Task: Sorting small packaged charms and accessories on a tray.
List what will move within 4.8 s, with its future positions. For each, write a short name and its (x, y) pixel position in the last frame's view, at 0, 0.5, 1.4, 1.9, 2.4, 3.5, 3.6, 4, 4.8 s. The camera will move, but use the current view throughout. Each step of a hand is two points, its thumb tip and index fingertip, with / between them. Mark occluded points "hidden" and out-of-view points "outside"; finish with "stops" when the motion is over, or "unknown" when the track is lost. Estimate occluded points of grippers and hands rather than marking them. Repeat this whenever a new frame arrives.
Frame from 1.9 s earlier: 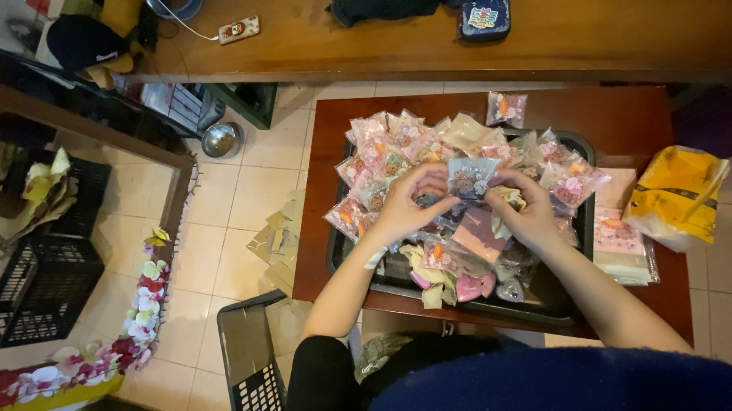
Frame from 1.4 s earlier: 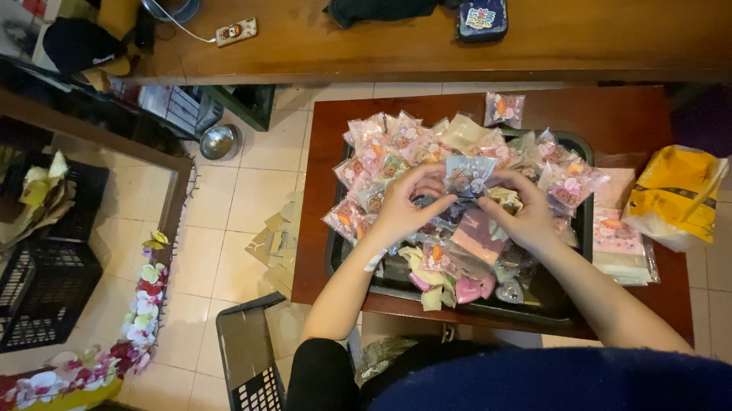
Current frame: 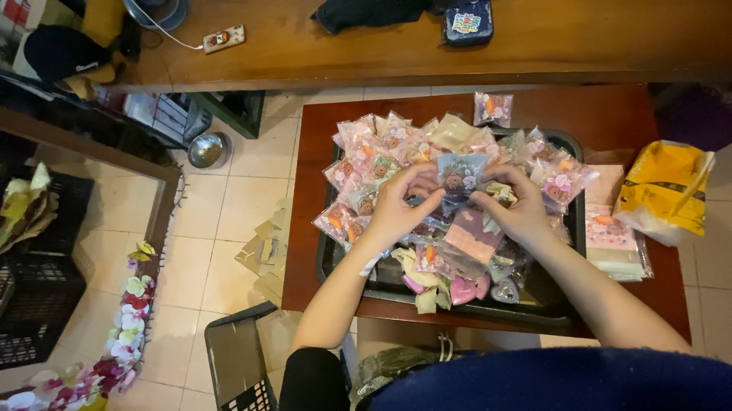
left hand: (440, 195)/(436, 170) (444, 198)/(441, 172) (441, 194)/(440, 182) (442, 200)/(440, 183) (442, 195)/(439, 184) (448, 206)/(445, 181) (450, 210)/(446, 180) (447, 206)/(443, 180) (449, 204)/(442, 174)
right hand: (475, 198)/(484, 180) (472, 202)/(488, 191) (473, 206)/(475, 175) (473, 207)/(475, 177) (468, 210)/(471, 176) (471, 203)/(479, 180) (473, 203)/(480, 179) (476, 198)/(479, 182) (480, 204)/(489, 197)

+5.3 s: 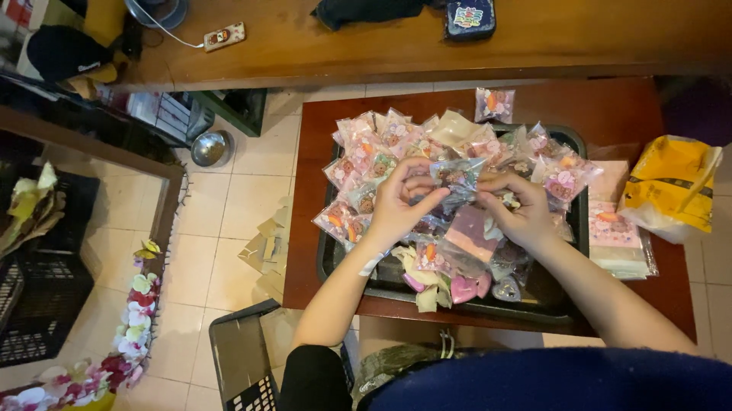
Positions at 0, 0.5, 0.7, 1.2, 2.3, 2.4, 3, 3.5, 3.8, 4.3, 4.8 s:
blue printed charm packet: (456, 178) (459, 178) (459, 178) (460, 180) (458, 185) (459, 184) (462, 192) (465, 199) (463, 197) (465, 186) (460, 190)
left hand: (443, 194)/(432, 166) (443, 195)/(438, 167) (441, 195)/(438, 169) (444, 197)/(434, 175) (447, 206)/(440, 181) (446, 204)/(440, 181) (446, 202)/(451, 182) (452, 205)/(453, 183) (452, 207)/(452, 185) (447, 201)/(448, 173) (442, 201)/(439, 177)
right hand: (482, 198)/(483, 189) (479, 201)/(496, 162) (480, 199)/(500, 152) (474, 202)/(491, 164) (468, 213)/(482, 183) (477, 207)/(482, 185) (482, 200)/(476, 173) (484, 197)/(480, 177) (481, 199)/(481, 180) (469, 216)/(481, 174) (473, 216)/(478, 182)

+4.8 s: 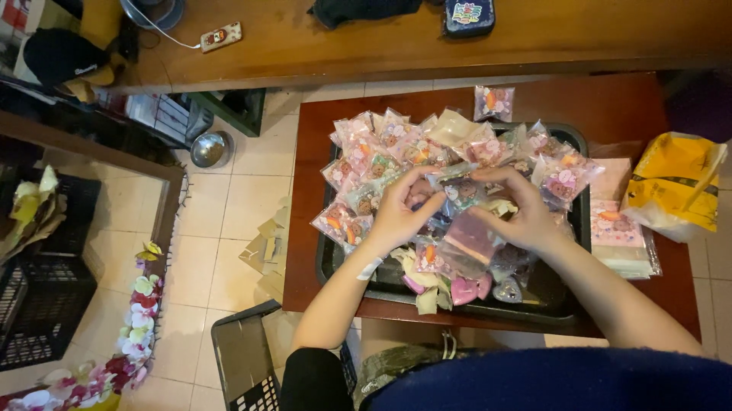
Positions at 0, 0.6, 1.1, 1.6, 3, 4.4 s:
left hand: (443, 200)/(439, 175) (454, 210)/(445, 172) (446, 203)/(447, 170) (441, 198)/(436, 161) (459, 217)/(457, 182) (435, 191)/(436, 174)
right hand: (474, 214)/(479, 180) (475, 207)/(490, 183) (488, 193)/(495, 172) (480, 201)/(492, 192) (487, 195)/(487, 189) (479, 206)/(485, 187)

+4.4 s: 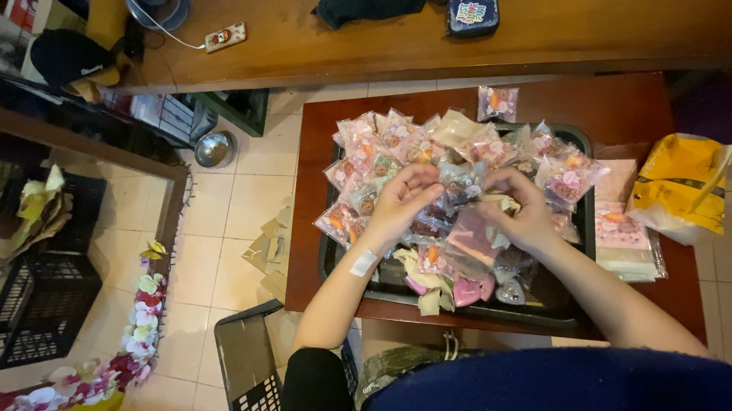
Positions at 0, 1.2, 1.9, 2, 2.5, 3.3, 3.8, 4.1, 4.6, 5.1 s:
blue printed charm packet: (460, 184) (461, 192) (472, 187) (473, 185) (465, 200) (451, 184) (456, 178) stops
crumpled cream wrapping strips: (502, 208) (504, 204) (518, 198) (519, 198) (511, 205) (491, 203) (520, 179) (521, 174) (524, 166) (536, 192)
left hand: (437, 192)/(437, 174) (439, 190)/(438, 185) (453, 206)/(450, 196) (446, 197)/(439, 189) (457, 208)/(457, 177) (442, 194)/(438, 173) (431, 184)/(424, 150) (434, 191)/(439, 167) (458, 292)/(465, 266) (475, 327)/(461, 289)
right hand: (481, 207)/(486, 188) (483, 197)/(484, 183) (503, 177)/(501, 176) (506, 175)/(503, 176) (490, 191)/(488, 188) (476, 207)/(465, 182) (508, 174)/(503, 166) (499, 180)/(499, 191) (510, 193)/(509, 183) (530, 201)/(543, 177)

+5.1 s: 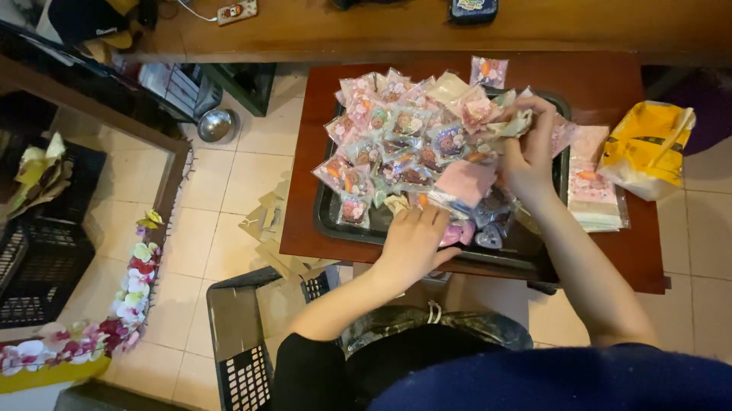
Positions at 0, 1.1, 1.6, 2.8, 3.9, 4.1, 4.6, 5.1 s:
crumpled cream wrapping strips: (514, 124) (477, 123) (474, 148) (464, 156) (463, 156) (468, 161) (477, 155) (477, 149)
bright pink heart charm: (453, 233) (463, 150) (466, 153) hidden (452, 149) (454, 149) (458, 150) (456, 155)
left hand: (453, 253)/(442, 215) (459, 155)/(461, 126) (458, 156)/(454, 127) (442, 146)/(453, 125) (445, 144)/(443, 123) (448, 154)/(459, 132) (457, 164)/(460, 123) (461, 164)/(458, 125)
right hand: (508, 135)/(519, 107) (475, 128)/(452, 119) (480, 136)/(461, 133) (460, 147)/(449, 129) (468, 148)/(452, 127) (464, 148)/(452, 132) (465, 148)/(459, 122) (468, 143)/(464, 122)

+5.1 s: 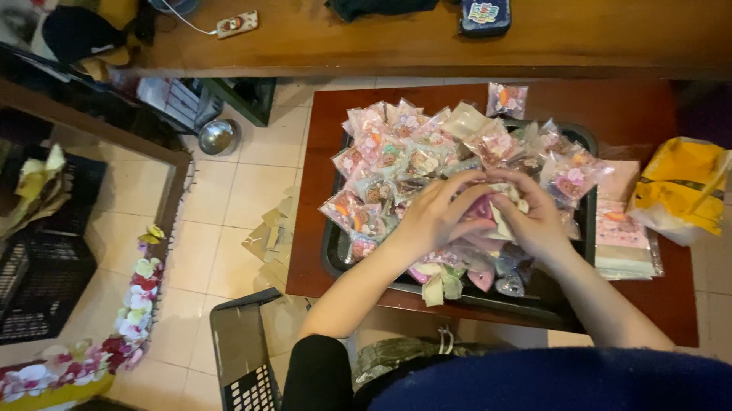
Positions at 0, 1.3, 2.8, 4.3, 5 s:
crumpled cream wrapping strips: (507, 211) (577, 223) (593, 249) stops
bright pink heart charm: (480, 209) (471, 194) (470, 189) (477, 199) (427, 158)
stack of flat pink bags: (489, 234) (489, 234) (485, 224) (520, 200) (504, 210)
single pink carrot-print bag: hidden hidden hidden (509, 185) (446, 146)
left hand: (490, 229)/(487, 190) (487, 216)/(493, 191) (481, 204)/(481, 160) (473, 219)/(484, 186) (436, 170)/(422, 139)
right hand: (494, 199)/(489, 175) (576, 235)/(601, 216) (486, 231)/(488, 221) (524, 225)/(539, 167) (515, 208)/(525, 183)

